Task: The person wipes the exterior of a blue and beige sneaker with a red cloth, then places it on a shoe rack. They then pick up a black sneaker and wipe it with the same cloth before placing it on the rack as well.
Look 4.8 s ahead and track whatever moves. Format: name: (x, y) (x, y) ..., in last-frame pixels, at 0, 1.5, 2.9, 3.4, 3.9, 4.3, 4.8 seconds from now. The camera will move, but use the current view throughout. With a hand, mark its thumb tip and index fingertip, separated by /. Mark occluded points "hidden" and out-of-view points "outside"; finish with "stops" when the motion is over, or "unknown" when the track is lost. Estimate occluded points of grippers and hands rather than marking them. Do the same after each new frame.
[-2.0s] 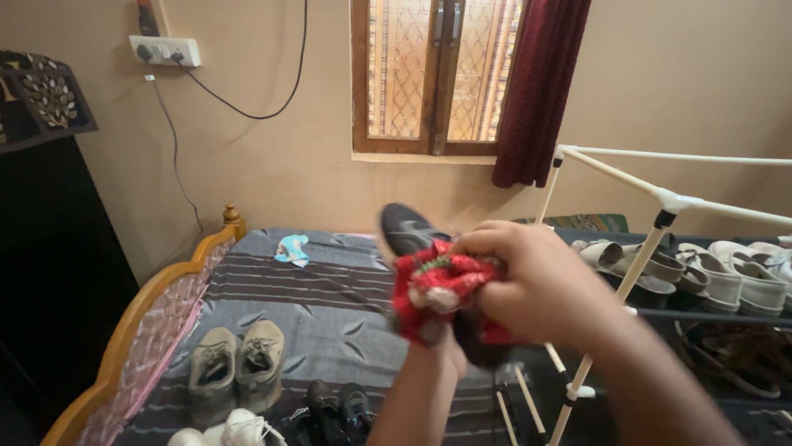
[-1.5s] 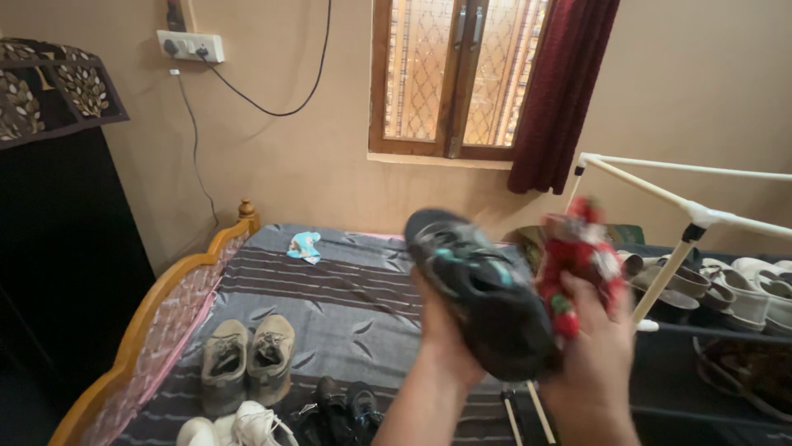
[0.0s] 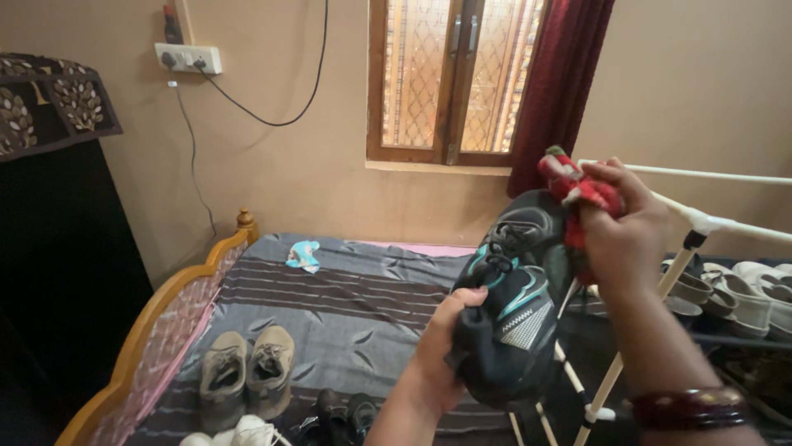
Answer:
red patterned cloth: (579, 198) (489, 259) (595, 278) (630, 296) (495, 300) (511, 248) (513, 192)
black sneaker with teal accents: (514, 300) (510, 311) (523, 244) (548, 278) (556, 259) (491, 296) (482, 284)
left hand: (473, 290)/(516, 296) (486, 298)/(487, 264) (509, 276)/(453, 234) (521, 294)/(460, 249) (473, 306)/(502, 282) (449, 301)/(484, 280) (444, 312)/(464, 281)
right hand: (578, 208)/(573, 178) (530, 297)/(507, 267) (541, 284)/(585, 252) (557, 308)/(610, 282) (498, 330)/(518, 277) (512, 292)/(505, 239) (528, 203)/(513, 173)

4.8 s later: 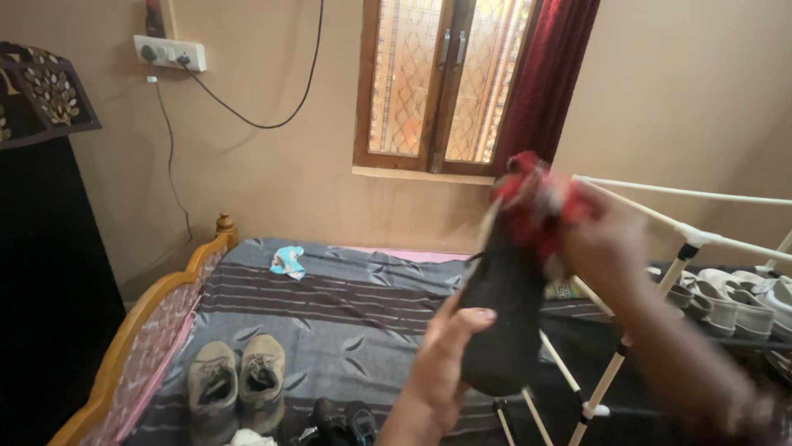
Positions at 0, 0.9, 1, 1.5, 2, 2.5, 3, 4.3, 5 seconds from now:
red patterned cloth: (540, 206) (536, 241) (614, 195) (575, 209) (536, 228) (509, 279) (528, 283) (557, 306) (493, 341)
black sneaker with teal accents: (510, 291) (527, 247) (545, 266) (517, 285) (511, 305) (526, 319) (521, 326) (518, 333) (536, 311)
left hand: (477, 318)/(488, 289) (492, 266)/(509, 254) (517, 279)/(524, 263) (490, 302)/(502, 287) (479, 318)/(496, 297) (515, 343)/(513, 312) (529, 366)/(509, 314) (507, 332)/(493, 317) (501, 343)/(521, 331)
right hand: (554, 217)/(540, 189) (554, 265)/(549, 246) (611, 194)/(615, 183) (563, 228)/(580, 204) (540, 245)/(542, 230) (514, 295)/(513, 273) (539, 296)/(543, 283) (550, 351)/(551, 332) (516, 375)/(498, 329)

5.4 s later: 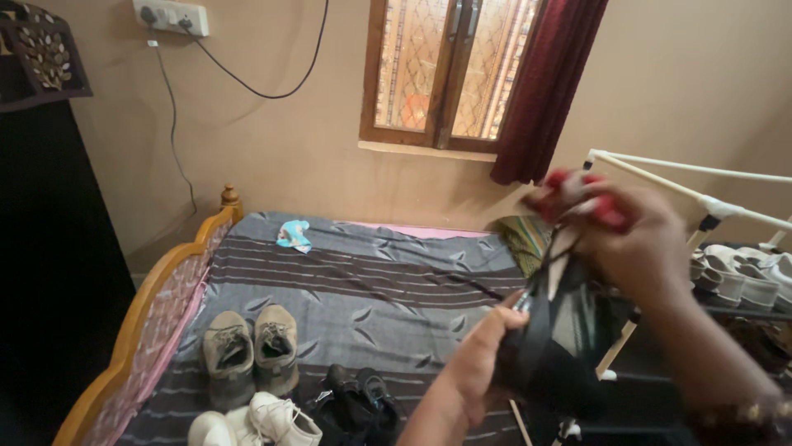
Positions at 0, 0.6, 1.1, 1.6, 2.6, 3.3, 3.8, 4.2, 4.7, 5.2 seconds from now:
red patterned cloth: (579, 202) (538, 253) (592, 289) (587, 303) (630, 208) (646, 326) outside outside outside (783, 430)
black sneaker with teal accents: (554, 320) (547, 316) (496, 288) (538, 268) (556, 291) (570, 304) (679, 381) outside outside (734, 392)
left hand: (511, 314)/(536, 300) (504, 304)/(522, 291) (468, 307)/(522, 284) (527, 292)/(509, 273) (511, 300)/(526, 283) (538, 323)/(542, 290) (682, 386)/(650, 341) outside/(748, 425) outside/(741, 430) (735, 379)/(725, 388)
right hand: (578, 230)/(581, 201) (523, 278)/(531, 254) (587, 299)/(604, 289) (570, 321)/(571, 303) (619, 220)/(614, 193) (672, 299)/(658, 293) outside outside outside (742, 420)/(784, 402)

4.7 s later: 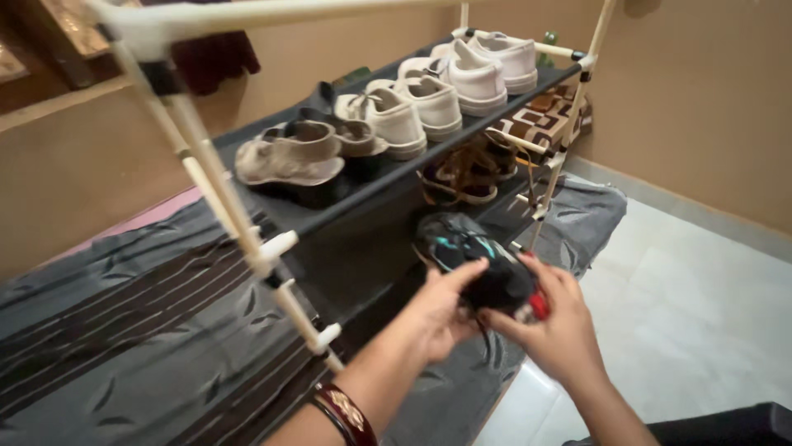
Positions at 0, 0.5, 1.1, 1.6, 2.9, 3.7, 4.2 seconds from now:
red patterned cloth: (535, 305) (495, 221) (489, 211) (490, 224) outside outside outside
black sneaker with teal accents: (476, 263) (456, 207) (441, 197) (441, 196) hidden hidden hidden
left hand: (481, 263)/(463, 251) (449, 196)/(454, 203) (442, 213)/(422, 197) (435, 217)/(413, 202) outside outside outside
right hand: (489, 318)/(524, 256) (465, 236)/(491, 190) (450, 220)/(480, 191) (460, 218)/(492, 215) outside outside outside

